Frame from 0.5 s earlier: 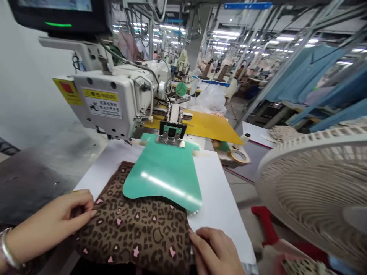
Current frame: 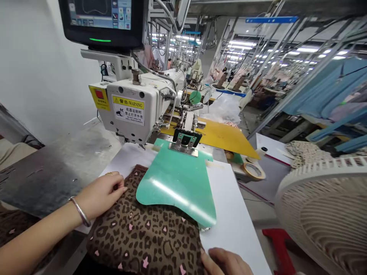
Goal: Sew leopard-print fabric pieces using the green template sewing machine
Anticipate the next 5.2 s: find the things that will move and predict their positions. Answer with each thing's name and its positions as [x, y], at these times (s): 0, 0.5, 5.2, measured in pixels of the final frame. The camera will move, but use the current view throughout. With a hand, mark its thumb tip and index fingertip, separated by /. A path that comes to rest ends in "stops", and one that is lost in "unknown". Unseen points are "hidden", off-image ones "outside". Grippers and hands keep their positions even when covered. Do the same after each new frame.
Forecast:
leopard-print fabric piece: [143, 233] [142, 233] [150, 171]
left hand: [127, 186]/[121, 193] [128, 184]/[127, 182] [145, 178]/[154, 165]

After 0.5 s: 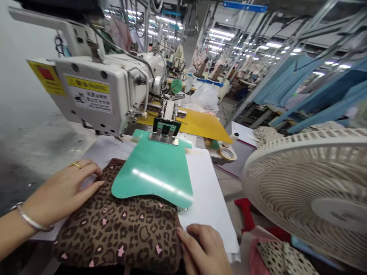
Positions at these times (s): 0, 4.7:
leopard-print fabric piece: [120, 225] [128, 164]
left hand: [102, 180]/[101, 178] [121, 171]/[130, 157]

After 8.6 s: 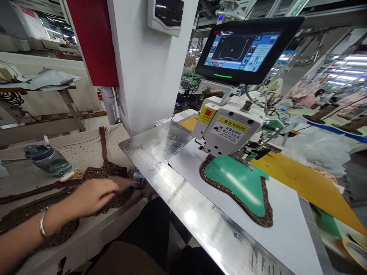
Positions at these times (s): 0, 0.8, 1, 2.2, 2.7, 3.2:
leopard-print fabric piece: [109, 183] [184, 268] [202, 264] [228, 246] [231, 252] [226, 242]
left hand: [112, 192]/[116, 193] [152, 229]/[156, 233] [180, 217]/[181, 221] [209, 203]/[201, 193] [199, 196]/[200, 190] [207, 195]/[201, 192]

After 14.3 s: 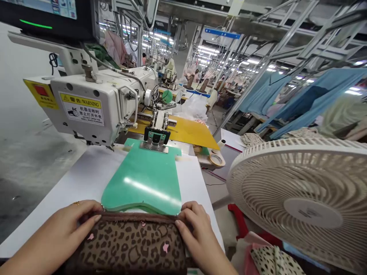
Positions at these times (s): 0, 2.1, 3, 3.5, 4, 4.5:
leopard-print fabric piece: [132, 244] [177, 183] [135, 210] stops
right hand: [179, 219]/[178, 223] [176, 162]/[180, 166] [194, 219]/[187, 216] [186, 225]/[179, 217] stops

